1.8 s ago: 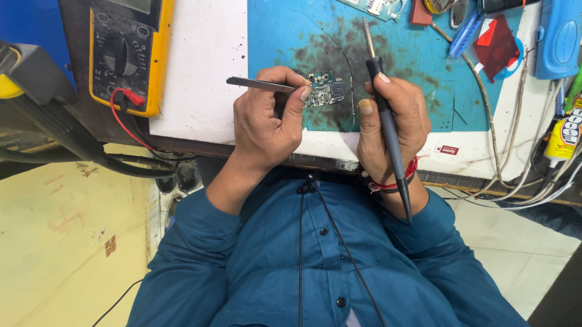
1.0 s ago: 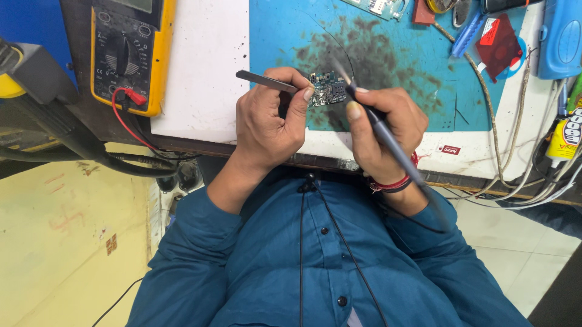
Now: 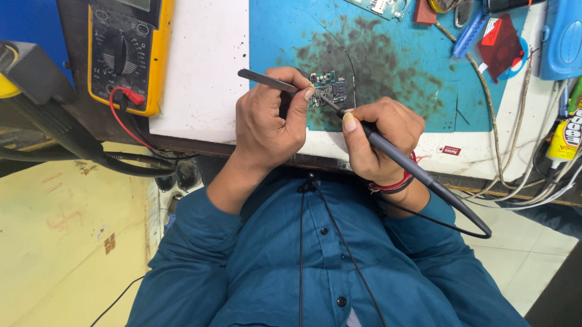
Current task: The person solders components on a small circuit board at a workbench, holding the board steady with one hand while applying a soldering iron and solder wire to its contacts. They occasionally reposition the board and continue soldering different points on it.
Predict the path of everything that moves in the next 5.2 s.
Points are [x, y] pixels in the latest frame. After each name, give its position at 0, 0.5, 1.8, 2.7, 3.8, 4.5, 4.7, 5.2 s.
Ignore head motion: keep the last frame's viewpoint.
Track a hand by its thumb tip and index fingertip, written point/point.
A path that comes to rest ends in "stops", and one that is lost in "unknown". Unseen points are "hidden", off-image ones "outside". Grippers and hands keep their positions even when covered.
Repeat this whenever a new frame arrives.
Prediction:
grey soldering iron: [389, 150] [389, 149] [390, 148] [399, 140] [394, 139] stops
right hand: [350, 113]/[356, 119] [350, 111]/[356, 117] [352, 108]/[358, 112] [355, 111]/[362, 108] [348, 108]/[355, 108] stops

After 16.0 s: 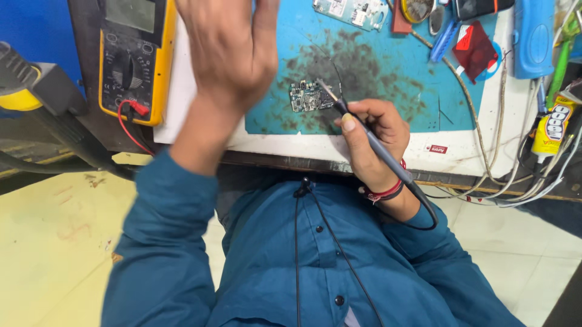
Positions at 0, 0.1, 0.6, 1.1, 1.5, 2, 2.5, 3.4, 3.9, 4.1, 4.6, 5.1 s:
grey soldering iron: [374, 143] [374, 142] [374, 145] [391, 143] [390, 143] [393, 143] [394, 143] [395, 143] [349, 127] [350, 136] [387, 140] [385, 145]
metal tweezers: hidden [260, 40] [242, 94] [258, 93] [260, 92] [261, 91] [261, 91] [261, 90] [265, 92] [262, 92] [260, 92] [265, 92]
left hand: [275, 23]/[270, 20] [281, 47]/[278, 36] [276, 88]/[273, 75] [293, 90]/[289, 87] [294, 90]/[291, 89] [295, 90]/[291, 89] stops
right hand: [348, 118]/[354, 104] [348, 117]/[354, 102] [341, 115]/[352, 104] [351, 112]/[353, 114] [348, 112]/[353, 116] [349, 112]/[353, 117] [349, 111]/[353, 117] [349, 110]/[354, 117] [327, 111]/[339, 81] [322, 115]/[335, 92] [349, 109]/[358, 100] [342, 114]/[346, 114]

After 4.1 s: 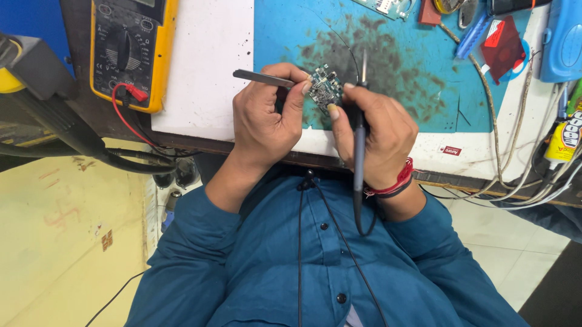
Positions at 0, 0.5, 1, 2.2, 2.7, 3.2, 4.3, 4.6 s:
grey soldering iron: [361, 132] [400, 138] [397, 144] stops
right hand: [332, 109]/[349, 85] [362, 103]/[372, 94] [354, 108]/[358, 108] stops

